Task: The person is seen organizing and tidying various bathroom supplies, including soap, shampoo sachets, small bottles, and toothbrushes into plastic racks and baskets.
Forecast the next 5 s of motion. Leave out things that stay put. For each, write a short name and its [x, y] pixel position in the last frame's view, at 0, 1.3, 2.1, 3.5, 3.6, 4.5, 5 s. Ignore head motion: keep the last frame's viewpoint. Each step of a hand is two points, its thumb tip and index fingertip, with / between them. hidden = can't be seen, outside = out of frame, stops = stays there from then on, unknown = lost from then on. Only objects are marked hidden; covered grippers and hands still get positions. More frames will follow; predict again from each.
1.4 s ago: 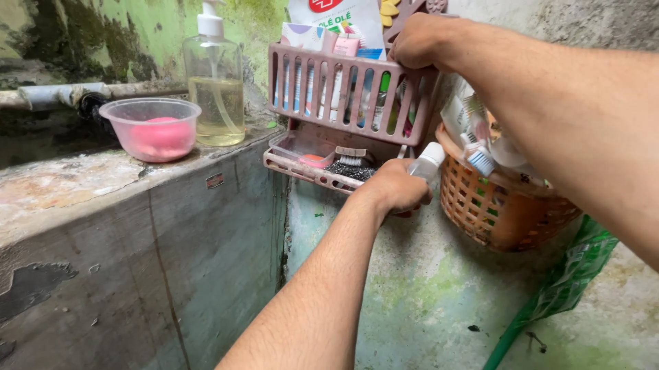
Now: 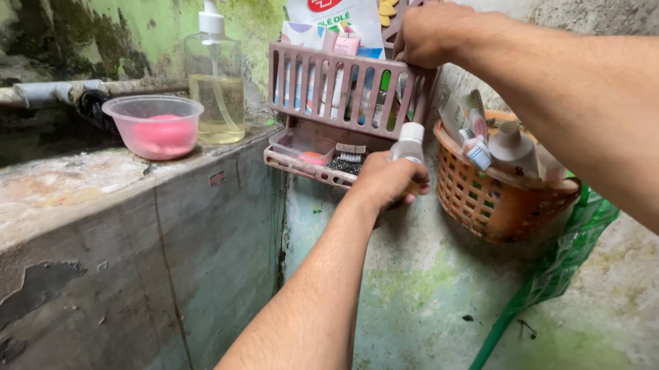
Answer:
small clear Dettol bottle with white cap: [407, 150] [419, 154] [417, 156] [359, 124] [372, 129] [424, 19] [415, 31]
white and blue toothbrush: hidden [412, 99] [400, 49] [463, 16] stops
left hand: [424, 174]/[422, 172] [431, 183]/[430, 178] [426, 185]/[429, 174] [338, 101]/[370, 127] [361, 101]/[369, 115] [375, 60]/[371, 49] [393, 43]/[378, 43]
right hand: [411, 56]/[397, 53] [397, 58]/[392, 53] [381, 30]/[383, 39] [359, 65]/[366, 86] [357, 81]/[360, 89] outside outside

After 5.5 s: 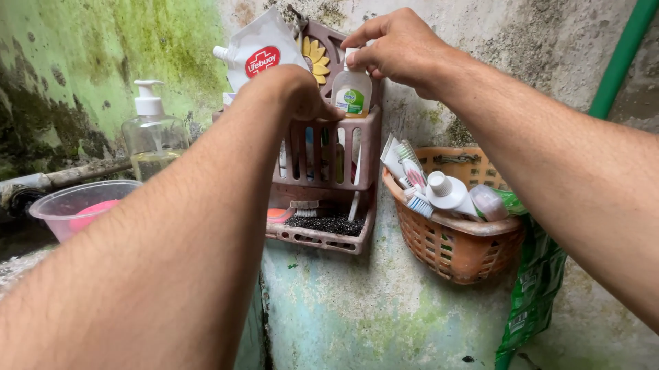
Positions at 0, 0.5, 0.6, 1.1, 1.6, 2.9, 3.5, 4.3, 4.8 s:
small clear Dettol bottle with white cap: [351, 91] [357, 115] [357, 116] [357, 117] [365, 121] [345, 115] [342, 131] [343, 156] [352, 167]
white Lifebuoy refill pouch: [264, 56] [264, 56] [264, 56] [264, 56] [264, 56] [264, 56] [264, 56] [295, 72] [277, 84]
left hand: [345, 120]/[305, 116] [324, 122]/[308, 118] [325, 118]/[304, 115] [343, 108]/[322, 106] [356, 111]/[358, 103] [317, 114]/[324, 110] [306, 112]/[303, 104] [299, 101]/[304, 105] [252, 90]/[246, 78]
right hand: [350, 63]/[347, 50] [353, 84]/[369, 87] [356, 84]/[373, 88] [349, 87]/[357, 80] [358, 80]/[366, 81] [345, 74]/[336, 67] [341, 98]/[328, 98] [331, 120]/[340, 115] [307, 109]/[318, 106]

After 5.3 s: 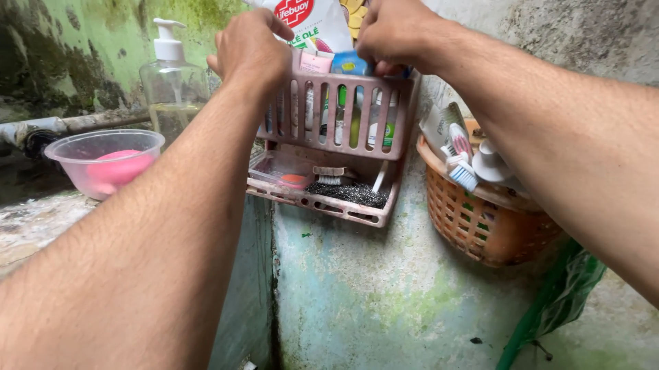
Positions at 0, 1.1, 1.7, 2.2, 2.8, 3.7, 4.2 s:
small brown scrub brush: [329, 175] [329, 175] [347, 171] [344, 178] [334, 174] stops
pink and orange soap piece: [293, 180] hidden hidden hidden hidden hidden [275, 175]
left hand: [281, 51]/[290, 33] [322, 190]/[305, 186] [362, 175]/[346, 161] [340, 192]/[337, 166] [153, 139]/[97, 96] [201, 106]/[121, 67] [187, 118]/[163, 77]
right hand: [366, 53]/[363, 50] [366, 194]/[371, 188] [371, 198]/[362, 180] [368, 186]/[363, 183] [220, 154]/[225, 134] [242, 157]/[224, 150] [288, 177]/[282, 166]

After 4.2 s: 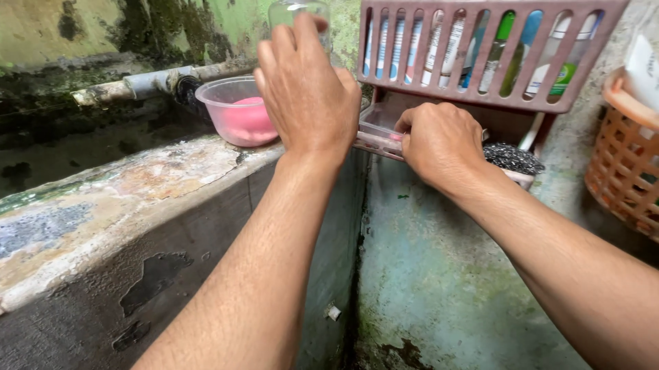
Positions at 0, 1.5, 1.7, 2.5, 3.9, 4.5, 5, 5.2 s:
pink and white flip-cap tube: [450, 46] [450, 46] [450, 46] [450, 46] outside [511, 74] [495, 107] [491, 108]
pink and orange soap piece: [396, 137] [406, 134] [409, 137] [430, 149] hidden hidden hidden hidden
left hand: [324, 69]/[309, 21] [389, 99]/[385, 105] [399, 97]/[392, 107] [446, 36]/outside [518, 27]/outside [455, 99]/[447, 126] [412, 103]/[457, 121] [405, 96]/[461, 105]
right hand: [409, 139]/[401, 127] [403, 123]/[405, 116] [409, 130]/[410, 125] outside outside [514, 43]/[499, 72] [522, 75]/[468, 98] [512, 84]/[443, 95]

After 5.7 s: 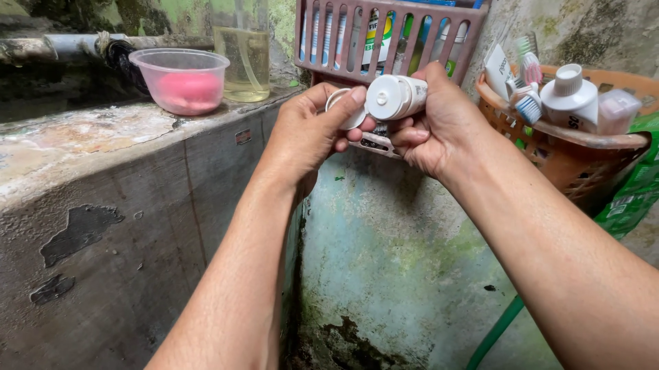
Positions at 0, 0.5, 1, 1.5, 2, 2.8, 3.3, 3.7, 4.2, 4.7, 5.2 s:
pink and white flip-cap tube: [404, 96] [411, 81] [423, 63] [427, 67] [424, 65] [421, 70] [398, 88] [393, 101] outside outside outside
left hand: [356, 86]/[361, 100] [343, 128]/[347, 109] [307, 105]/[348, 116] [349, 93]/[358, 99] [349, 89]/[366, 98] [351, 89]/[354, 88] [368, 41]/[357, 78] [371, 52]/[380, 85] outside/[360, 21] outside outside
right hand: [411, 75]/[394, 87] [411, 60]/[405, 75] [407, 51]/[420, 32] [431, 41]/[419, 64] [411, 43]/[446, 34] [392, 67]/[412, 59] [365, 119]/[374, 79] [356, 139]/[369, 94] outside outside outside

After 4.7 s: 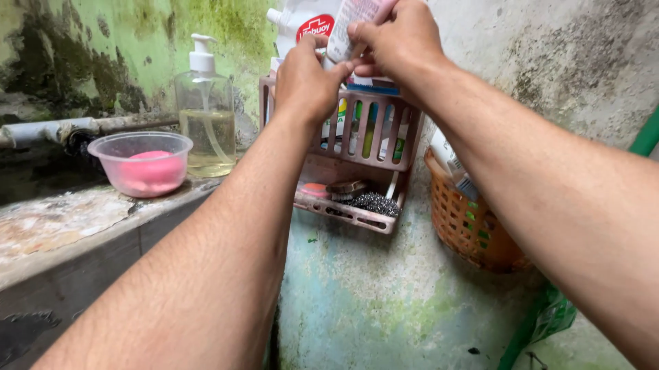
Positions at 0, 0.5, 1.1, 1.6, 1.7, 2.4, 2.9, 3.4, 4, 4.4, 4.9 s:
white Lifebuoy refill pouch: [311, 26] [311, 26] [311, 26] [314, 25] [314, 26] [323, 26] [335, 5] outside [305, 186] [267, 207] [283, 236]
pink and white flip-cap tube: [356, 23] [347, 25] [340, 57] [335, 71] stops
left hand: [349, 62]/[324, 40] [341, 78]/[322, 55] [340, 73]/[324, 73] [339, 80]/[303, 59] [342, 82]/[302, 58] [354, 100]/[278, 55] [336, 49]/[265, 43] outside [261, 69]/[256, 75] [190, 110]/[196, 124] [197, 138]/[199, 142]
right hand: [352, 25]/[363, 32] [360, 21]/[359, 41] [341, 47]/[356, 36] [338, 52]/[348, 55] [340, 47]/[348, 57] [365, 25]/[370, 29] outside outside [329, 23]/[325, 7] [310, 152]/[310, 171] [352, 227]/[331, 213]

